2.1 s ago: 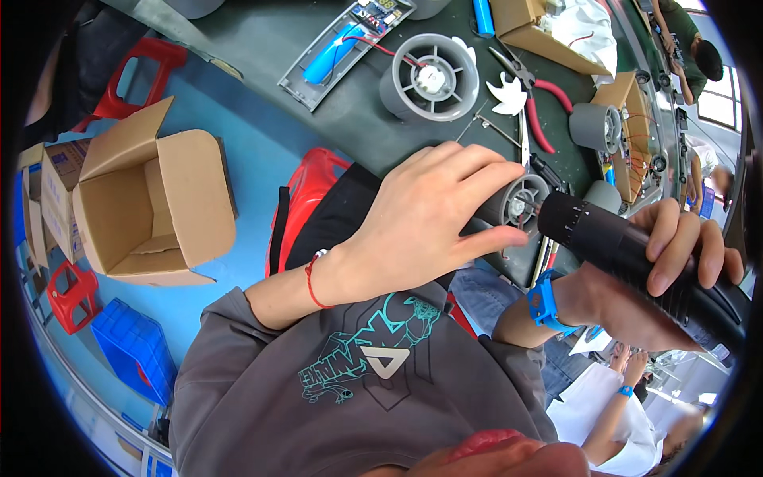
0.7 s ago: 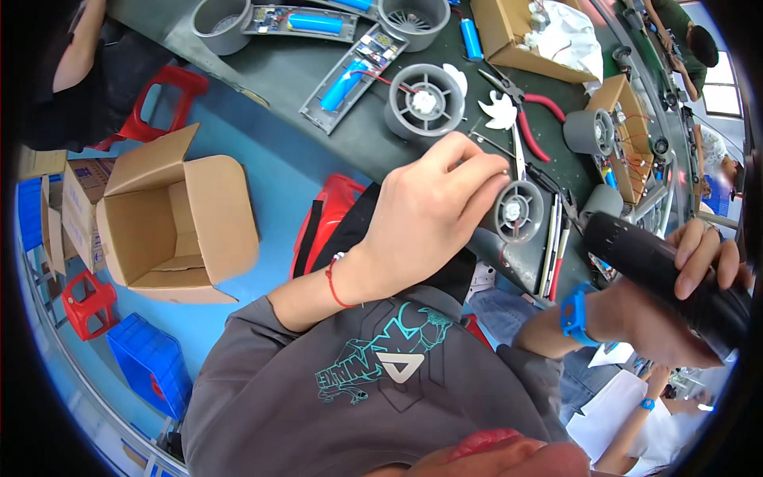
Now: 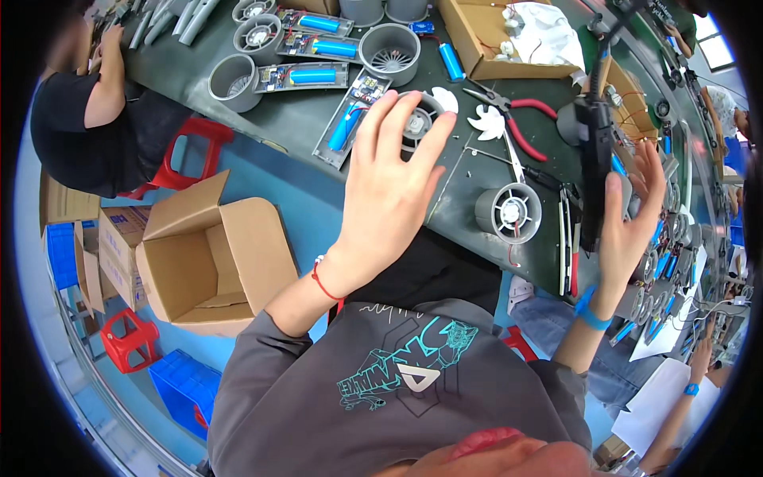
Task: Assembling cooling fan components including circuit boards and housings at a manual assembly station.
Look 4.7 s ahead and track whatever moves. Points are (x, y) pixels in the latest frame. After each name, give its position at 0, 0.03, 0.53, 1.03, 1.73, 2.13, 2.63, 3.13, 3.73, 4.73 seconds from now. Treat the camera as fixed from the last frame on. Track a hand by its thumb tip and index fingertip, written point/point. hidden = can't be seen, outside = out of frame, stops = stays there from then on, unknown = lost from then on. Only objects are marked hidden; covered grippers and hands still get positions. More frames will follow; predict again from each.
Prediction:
gray round fan housing: (509, 212) (509, 212) (512, 222) (516, 216) (518, 212) (523, 211) (525, 211) (515, 212) stops
gray round fan housing: (417, 123) (417, 123) (417, 123) (417, 123) (417, 123) (417, 123) (417, 123) (417, 123) (417, 123) (433, 132)
small motor with wires: (510, 212) (510, 212) (510, 212) (510, 212) (510, 212) (512, 212) (514, 212) (515, 211) (622, 169) hidden
left hand: (431, 175)/(448, 123) (429, 172)/(446, 122) (509, 259)/(532, 202) (494, 253)/(525, 216) (491, 244)/(525, 221) (508, 254)/(522, 218) (514, 252)/(525, 212) (505, 252)/(525, 174) (519, 254)/(527, 183) (414, 170)/(400, 132)
right hand: (622, 176)/(650, 149) (620, 181)/(653, 153) (507, 271)/(506, 226) (490, 305)/(492, 275) (505, 251)/(497, 252) (524, 248)/(548, 223) (524, 252)/(528, 232) (533, 226)/(536, 225) (662, 173)/(653, 182) (447, 137)/(441, 119)

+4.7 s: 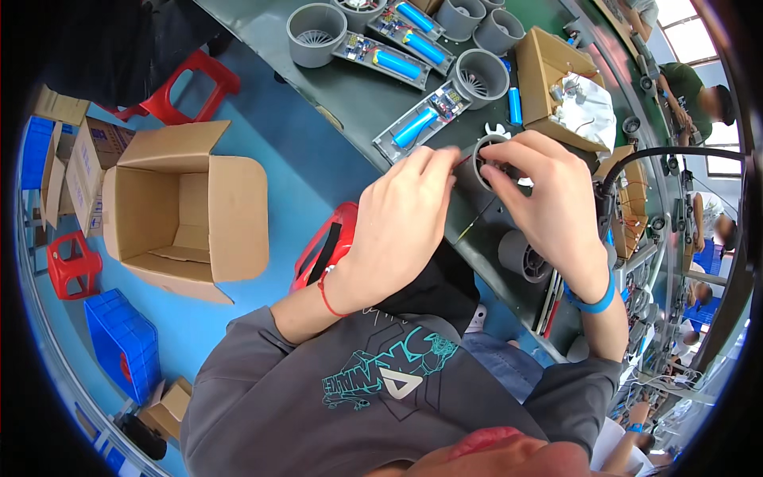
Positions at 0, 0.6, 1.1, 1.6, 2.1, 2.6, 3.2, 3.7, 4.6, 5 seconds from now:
gray round fan housing: (483, 163) (483, 174) (497, 176) (484, 182) (472, 185) stops
left hand: (450, 191)/(451, 152) (459, 174)/(470, 154) (490, 207)/(491, 151) (474, 208)/(483, 154) (456, 213)/(481, 148) (459, 213)/(481, 153) (466, 214)/(483, 155) (464, 213)/(483, 156) (467, 215)/(481, 158) (462, 214)/(477, 158)
right hand: (493, 172)/(494, 155) (494, 173)/(496, 162) (546, 155)/(552, 151) (637, 141)/(631, 128) (622, 181)/(624, 179) (613, 193)/(615, 195) (616, 194)/(615, 196) (647, 183)/(644, 178) (656, 185)/(642, 175) (640, 185)/(629, 170)

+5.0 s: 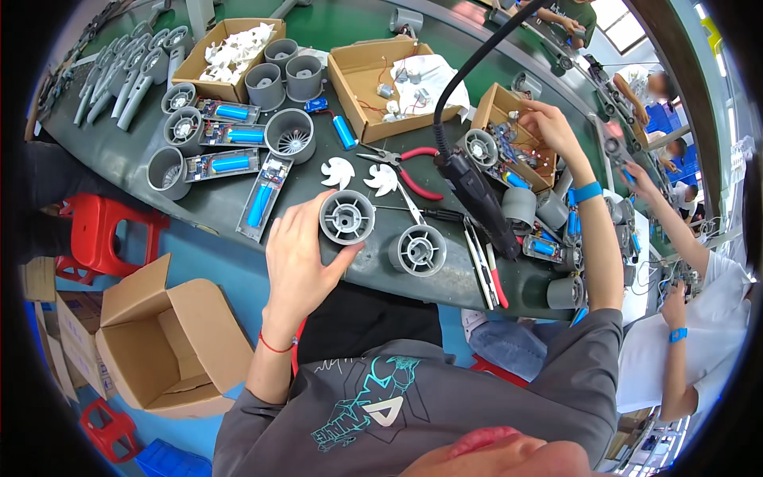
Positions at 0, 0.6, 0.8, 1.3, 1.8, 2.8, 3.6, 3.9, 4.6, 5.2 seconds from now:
small motor with wires: hidden hidden (553, 127) (512, 197) (417, 263) (425, 249) stops
small motor with wires: hidden hidden hidden (512, 174) (408, 273) hidden hidden hidden (349, 210) (350, 219)
left hand: (353, 246)/(332, 196) (355, 245)/(333, 196) (357, 243)/(335, 193) (378, 282)/(348, 209) (397, 291)/(387, 278) (416, 306)/(410, 296) (420, 302)/(414, 292) (411, 311)/(409, 297) (317, 207)/(328, 206) (314, 207)/(320, 202)
right hand: (535, 111)/(518, 105) (546, 103)/(545, 104) (556, 98)/(553, 101) (561, 177)/(557, 184) (466, 259)/(445, 258) (471, 261)/(458, 262) (463, 275)/(453, 274) (471, 268)/(477, 224) (337, 357)/(331, 350) (331, 357)/(327, 350)

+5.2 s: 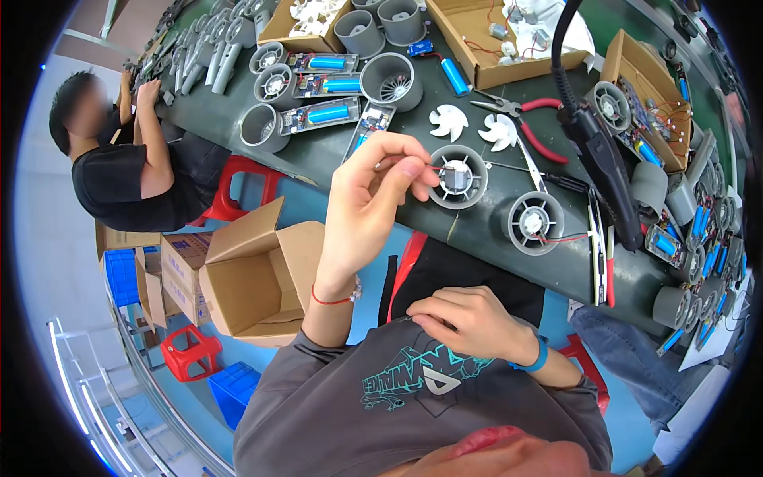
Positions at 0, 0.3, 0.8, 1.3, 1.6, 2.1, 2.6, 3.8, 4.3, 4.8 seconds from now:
gray round fan housing: (457, 176) (457, 176) (457, 176) (457, 176) (457, 176) (457, 176) (483, 196) (491, 196) stops
small motor with wires: (457, 178) (460, 167) (462, 169) (466, 185) (458, 184) (460, 186) (460, 186) (489, 195) stops
left hand: (415, 161)/(422, 156) (421, 160)/(437, 158) (417, 168)/(425, 163) (426, 184)/(435, 182) (413, 186)/(420, 184) (457, 230)/(431, 142) (471, 255)/(462, 188) (482, 229)/(472, 162) stops
right hand: (418, 320)/(415, 312) (416, 323)/(415, 316) (414, 322)/(413, 315) (411, 321)/(408, 315) (412, 321)/(409, 314) (431, 330)/(424, 322) (707, 132)/(686, 114) (543, 12)/(544, 4) (534, 20)/(531, 8) (562, 7)/(555, 5)

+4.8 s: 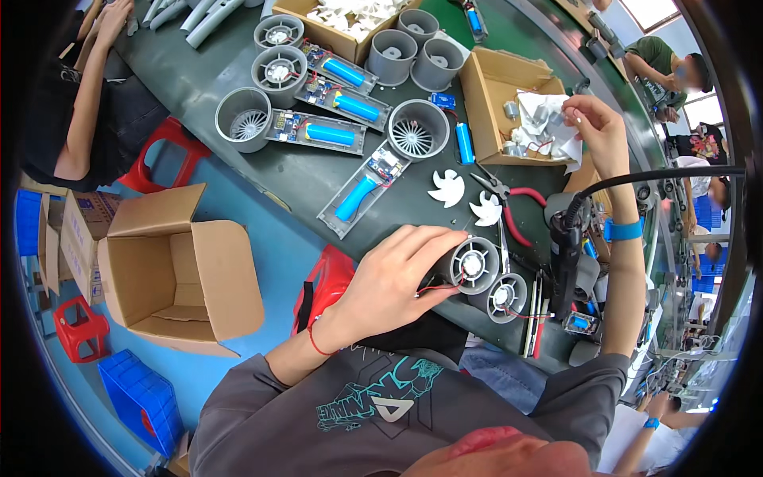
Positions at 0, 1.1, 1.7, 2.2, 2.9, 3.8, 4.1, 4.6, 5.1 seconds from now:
left hand: (447, 289)/(463, 235) (448, 282)/(458, 240) (445, 285)/(453, 238) (430, 297)/(463, 240) (456, 294)/(472, 245) (463, 291)/(476, 247) (461, 291)/(475, 246) (455, 287)/(474, 247) (445, 286)/(469, 251)
right hand: (570, 111)/(564, 105) (583, 114)/(578, 101) (623, 254)/(620, 237) (440, 315)/(441, 297) (488, 286)/(488, 281) (499, 296)/(489, 281) (500, 304)/(484, 285) (492, 308)/(474, 284) (477, 316)/(462, 295)

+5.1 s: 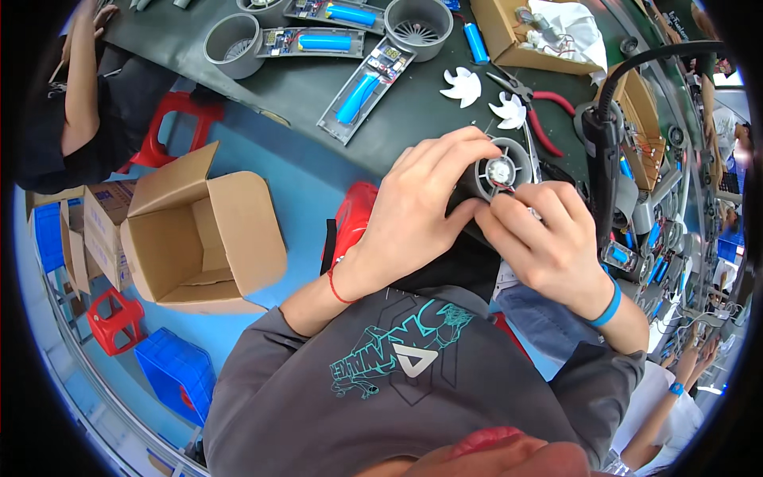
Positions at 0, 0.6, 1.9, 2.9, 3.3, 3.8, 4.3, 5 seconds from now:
small motor with wires: (500, 172) (497, 173) (482, 174) (484, 167) hidden hidden hidden hidden
left hand: (469, 202)/(492, 155) (464, 200)/(502, 170) (478, 179)/(491, 164) (482, 175)/(499, 150) (516, 256)/(549, 191) (524, 242)/(550, 183) (542, 242)/(547, 199) (545, 238)/(543, 207)
right hand: (507, 235)/(489, 208) (475, 274)/(466, 249) (455, 240)/(458, 217) (455, 253)/(459, 241) (556, 257)/(574, 233) (552, 230)/(554, 224) (560, 231)/(555, 219) (564, 226)/(564, 217)

